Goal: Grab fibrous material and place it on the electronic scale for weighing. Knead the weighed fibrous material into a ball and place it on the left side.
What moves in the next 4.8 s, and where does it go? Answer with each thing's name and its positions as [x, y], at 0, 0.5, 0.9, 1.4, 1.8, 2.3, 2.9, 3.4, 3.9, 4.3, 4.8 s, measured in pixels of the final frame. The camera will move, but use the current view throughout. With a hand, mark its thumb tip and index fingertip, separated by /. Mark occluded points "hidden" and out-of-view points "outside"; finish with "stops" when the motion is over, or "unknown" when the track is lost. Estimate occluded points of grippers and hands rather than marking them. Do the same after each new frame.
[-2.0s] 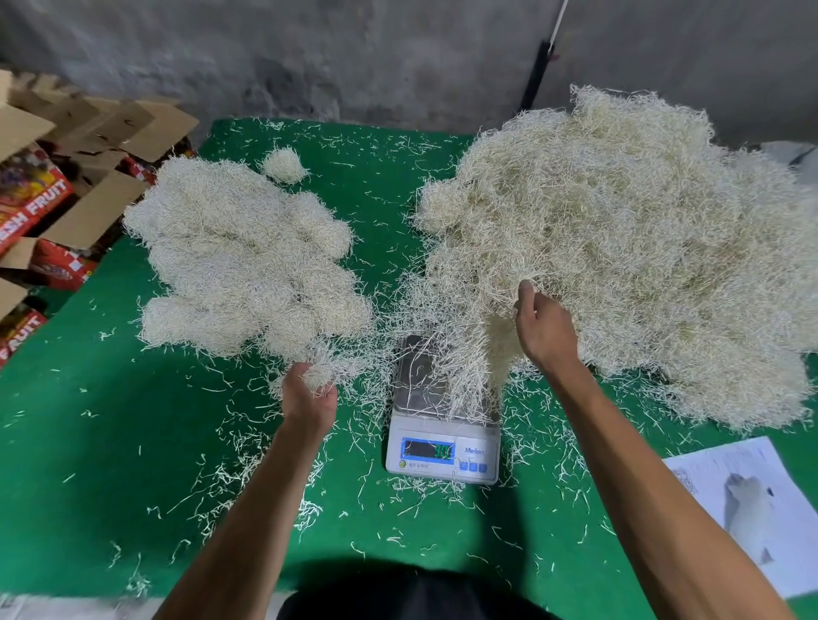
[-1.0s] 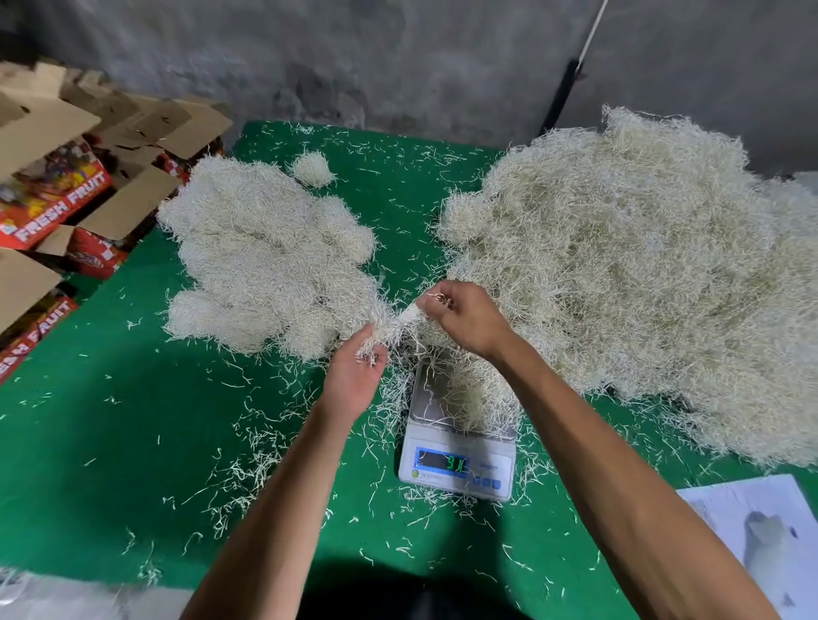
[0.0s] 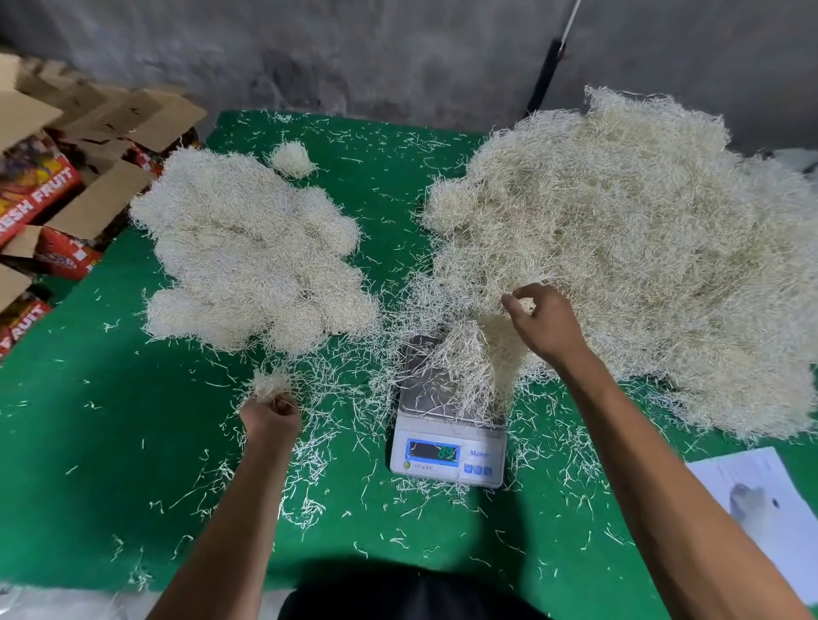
bunch of pale shredded fibers: [479, 362] [479, 362] [479, 362] [469, 354] [479, 326] [523, 261] [484, 235] [407, 232] [411, 232] [394, 257] [265, 234]
small tuft of pale fibers: [271, 386] [288, 380] [295, 377] [356, 332] hidden hidden hidden hidden hidden hidden hidden
left hand: [309, 397]/[294, 401] [320, 390]/[315, 390] [315, 399]/[309, 393] [357, 338]/[338, 324] [441, 253]/[421, 231] [434, 284]/[435, 312] [471, 237]/[489, 271] [409, 238]/[435, 247] [420, 236]/[440, 251] [403, 269]/[410, 265] [266, 234]/[314, 249]
right hand: [502, 295]/[513, 297] [507, 294]/[523, 289] [509, 301]/[531, 293] [442, 334]/[485, 314] [459, 344]/[482, 323] [548, 244]/[539, 250] [483, 235]/[481, 243] [423, 255]/[413, 234] [427, 221]/[424, 205] [399, 231]/[404, 218] [411, 274]/[399, 281]

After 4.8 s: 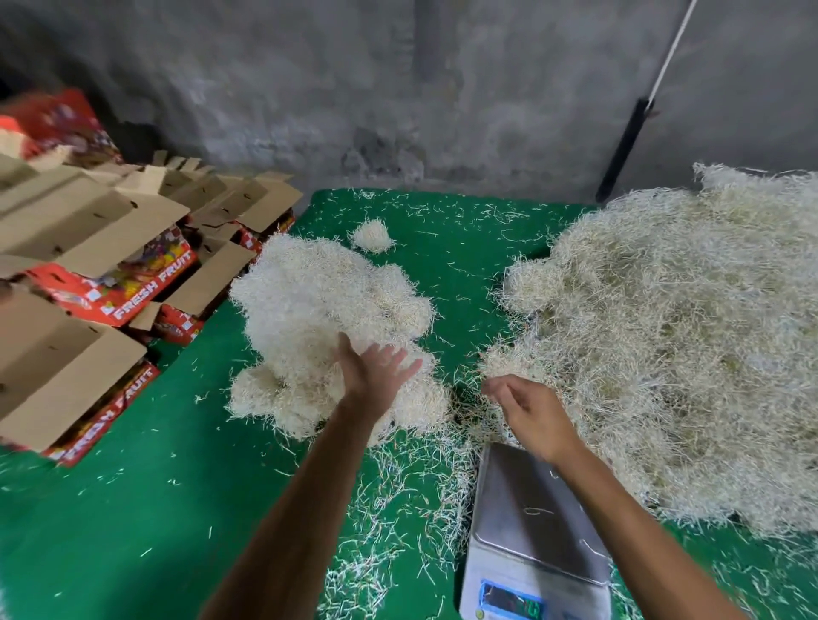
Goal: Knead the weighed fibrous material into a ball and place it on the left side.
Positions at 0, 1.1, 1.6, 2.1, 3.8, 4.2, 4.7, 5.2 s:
bunch of pale shredded fibers: hidden [565, 397] [519, 352] [509, 293] [508, 206] [573, 221] [564, 368] [520, 442]
left hand: [344, 332]/[389, 342] [548, 396]/[548, 393] unknown
right hand: [492, 385]/[478, 389] [579, 390]/[581, 386] [569, 413]/[598, 356] [545, 351]/[545, 261] [635, 305]/[656, 265] [616, 225]/[569, 254] [592, 331]/[642, 310] [527, 463]/[537, 407]

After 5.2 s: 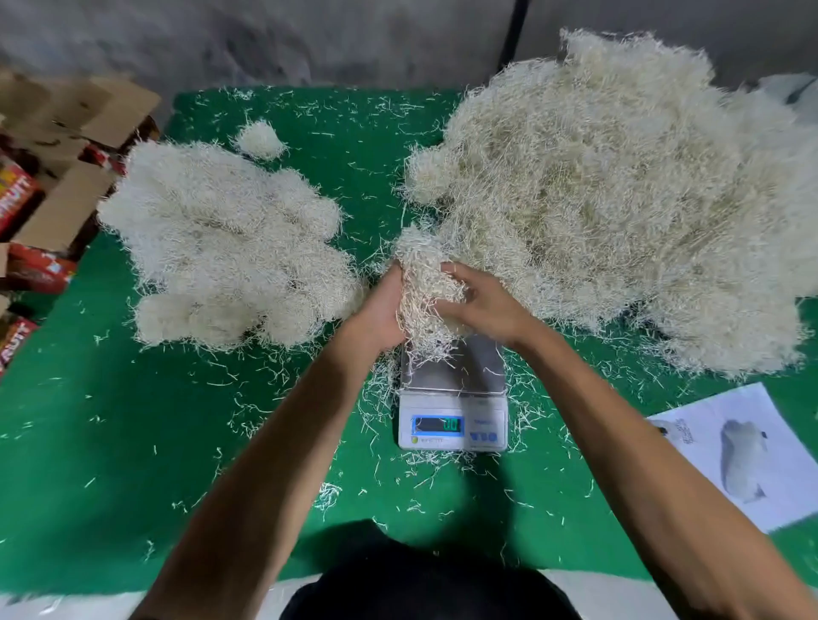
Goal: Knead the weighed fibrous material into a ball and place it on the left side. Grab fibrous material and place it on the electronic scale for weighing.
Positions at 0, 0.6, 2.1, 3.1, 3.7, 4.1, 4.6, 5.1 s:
bunch of pale shredded fibers: [426, 294] [456, 352] [442, 321] [455, 268] [508, 266] [446, 348] stops
small clump of pale fibers: hidden hidden hidden [333, 273] [294, 325] [325, 365] [335, 373] [387, 319]
left hand: [417, 318]/[405, 271] [385, 340]/[385, 334] [437, 362]/[418, 306] [342, 290]/[314, 259] [315, 323]/[304, 330] [342, 324]/[305, 327] [344, 396]/[344, 363] [381, 280]/[402, 309]
right hand: [431, 306]/[436, 263] [522, 310]/[520, 313] [423, 334]/[449, 308] [511, 246]/[540, 253] [539, 228]/[557, 234] [462, 295]/[460, 301] [512, 273]/[495, 295] [389, 296]/[393, 304]

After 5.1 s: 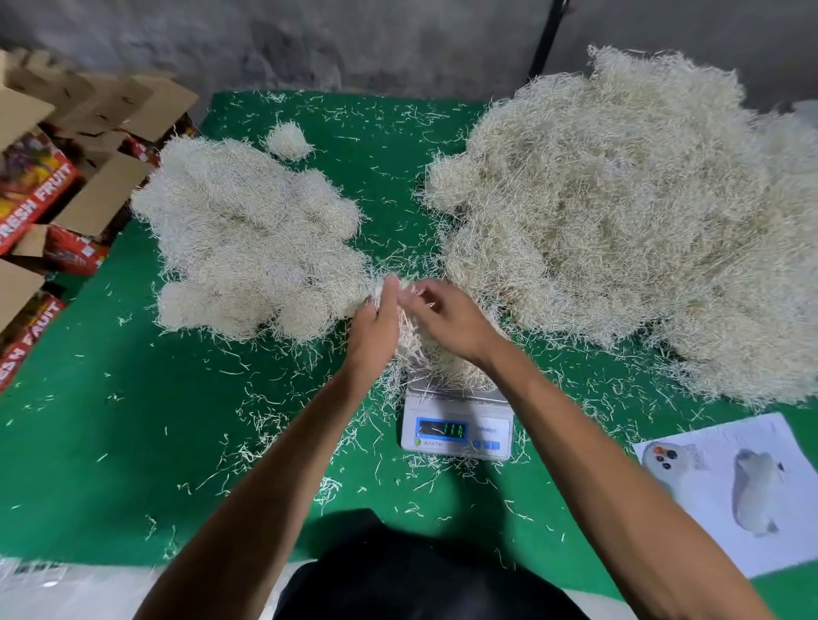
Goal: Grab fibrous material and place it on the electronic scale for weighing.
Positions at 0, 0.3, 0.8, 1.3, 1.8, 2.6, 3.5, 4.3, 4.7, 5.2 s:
bunch of pale shredded fibers: [454, 358] [454, 358] [454, 358] [454, 358] [454, 345] [467, 343] [461, 349] [461, 349] [492, 339] [478, 304]
small clump of pale fibers: [399, 320] [394, 318] [391, 332] [318, 364] stops
steel weighing pan: [458, 371] [458, 371] [458, 371] [458, 371] [458, 371] [458, 371] [458, 371] [458, 371] [458, 371] [440, 340]
left hand: [395, 280]/[414, 310] [402, 289]/[378, 283] [398, 305]/[375, 292] [400, 359]/[384, 335] [403, 343]/[405, 330] [280, 341]/[281, 354] [376, 365]/[375, 348] [416, 344]/[394, 315] [488, 344]/[488, 332] [476, 307]/[501, 327]
right hand: [401, 296]/[405, 304] [416, 288]/[411, 292] [408, 306]/[405, 313] [451, 319]/[462, 297] [424, 341]/[428, 336] [463, 325]/[463, 331] [471, 299]/[463, 312] [514, 318]/[515, 318] [517, 323]/[516, 332] [470, 285]/[468, 272]

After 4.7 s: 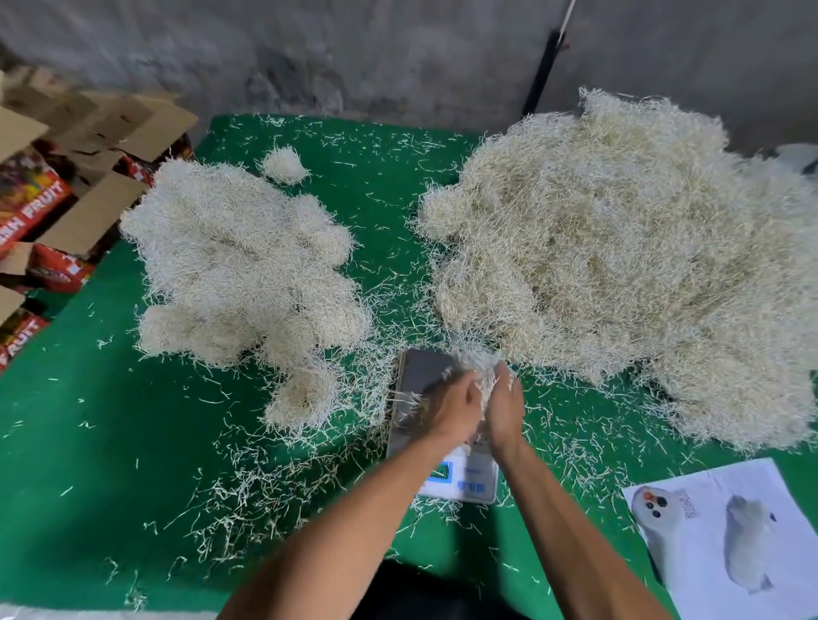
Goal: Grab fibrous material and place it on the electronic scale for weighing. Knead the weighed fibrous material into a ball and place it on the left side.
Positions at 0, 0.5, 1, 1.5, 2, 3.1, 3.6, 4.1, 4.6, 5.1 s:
bunch of pale shredded fibers: [478, 377] [464, 345] [399, 355] [334, 403] [383, 413] [398, 414] [388, 327] [353, 320] [297, 305] [267, 269]
small clump of pale fibers: [303, 396] [303, 396] [303, 396] [303, 396] [303, 396] [303, 396] [303, 396] [303, 396] [303, 396] [342, 397]
steel weighing pan: [437, 390] [424, 379] [425, 380] [430, 381] [430, 379] [449, 394] stops
left hand: [474, 382]/[475, 369] [462, 346]/[487, 366] [407, 337]/[425, 345] [353, 395]/[334, 382] [385, 387]/[376, 389] [398, 393]/[392, 377] unknown
right hand: [504, 362]/[503, 369] [455, 325]/[454, 310] [398, 344]/[397, 333] [486, 387]/[477, 397] [480, 391]/[476, 400] [489, 425]/[490, 434] [371, 309]/[378, 300] [352, 314]/[346, 293] [284, 294]/[298, 274] [382, 340]/[389, 334]

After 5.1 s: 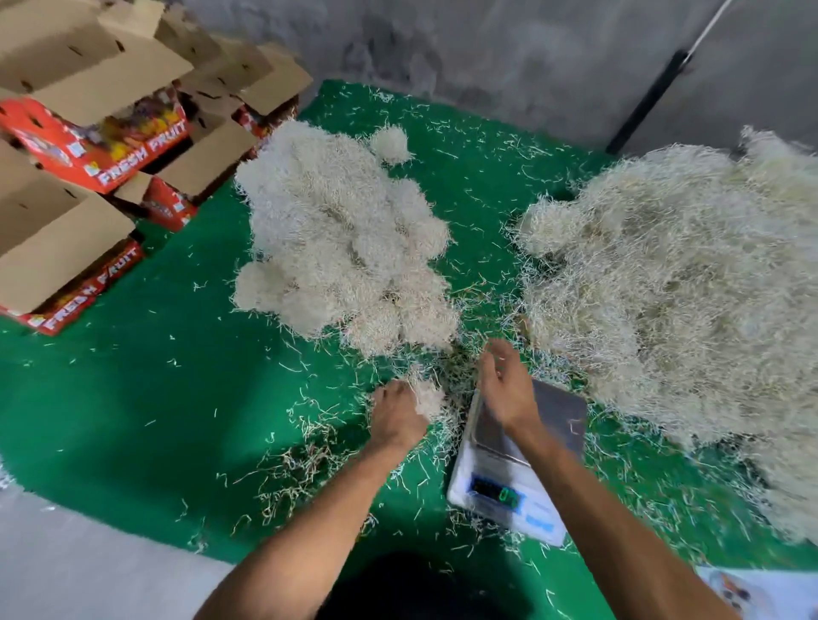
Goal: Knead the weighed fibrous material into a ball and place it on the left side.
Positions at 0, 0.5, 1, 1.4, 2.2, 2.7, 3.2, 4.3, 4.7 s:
small clump of pale fibers: [419, 396] [549, 329] hidden hidden hidden hidden hidden hidden hidden
bunch of pale shredded fibers: hidden hidden [577, 324] [545, 316] [524, 270] [532, 283] [522, 356] [589, 371] [533, 406]
left hand: [421, 420]/[414, 399] [551, 349]/[545, 307] [548, 315]/[513, 312] [524, 303]/[501, 297] [488, 250]/[462, 252] [513, 258]/[556, 284] [511, 303]/[543, 312] [547, 367]/[561, 384] [501, 387]/[498, 384]
right hand: [483, 352]/[487, 346] [557, 315]/[541, 327] [617, 299]/[635, 317] [571, 332]/[591, 313] [552, 240]/[566, 231] [543, 289]/[529, 262] [521, 385]/[528, 332] [579, 374]/[622, 352] [540, 422]/[563, 398]

